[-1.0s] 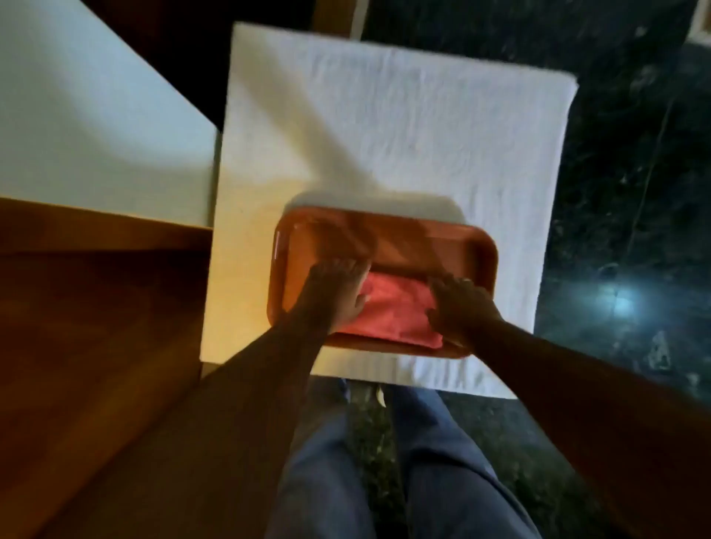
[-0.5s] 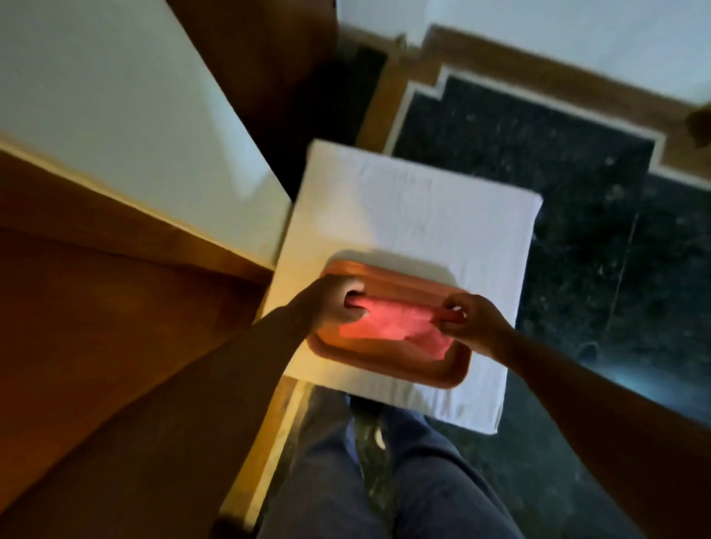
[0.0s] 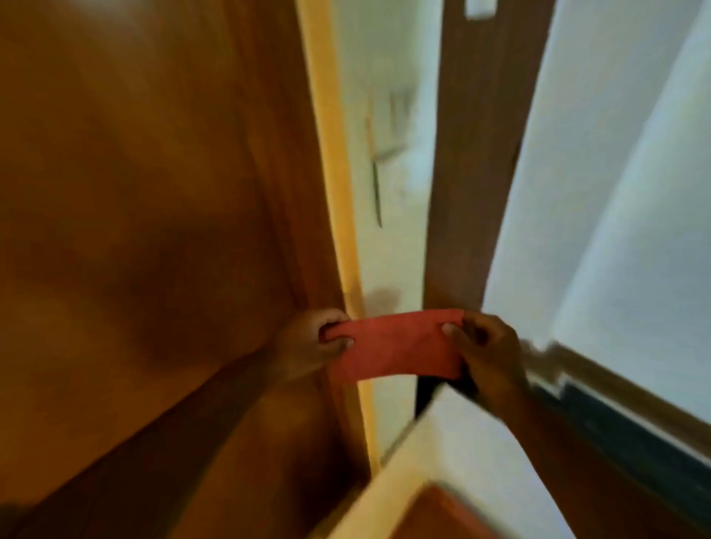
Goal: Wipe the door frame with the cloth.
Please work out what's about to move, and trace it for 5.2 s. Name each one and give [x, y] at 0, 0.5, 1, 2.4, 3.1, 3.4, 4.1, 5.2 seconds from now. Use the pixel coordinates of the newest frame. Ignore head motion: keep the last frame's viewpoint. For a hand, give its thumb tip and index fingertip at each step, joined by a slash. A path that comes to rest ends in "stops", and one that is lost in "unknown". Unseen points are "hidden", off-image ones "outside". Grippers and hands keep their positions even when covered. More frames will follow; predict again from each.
red cloth: [396, 346] [242, 161] [253, 85] outside hidden hidden hidden hidden
left hand: [356, 345]/[353, 334] [208, 170]/[202, 165] outside outside unknown
right hand: [444, 329]/[451, 325] [276, 102]/[309, 73] [206, 91]/[282, 29] outside unknown

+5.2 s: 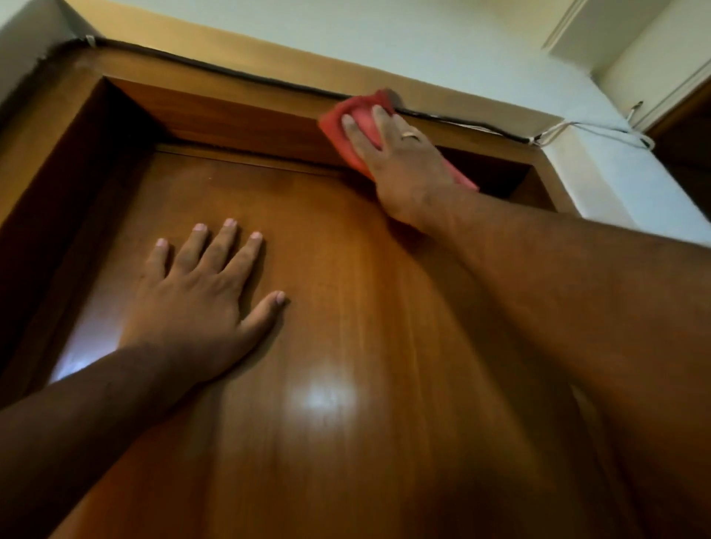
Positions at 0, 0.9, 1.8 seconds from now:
red cloth: [383, 144] [647, 389] outside
left hand: [281, 289]/[257, 226] [532, 406]/[481, 334] outside
right hand: [387, 173]/[351, 110] [613, 396]/[618, 325] outside

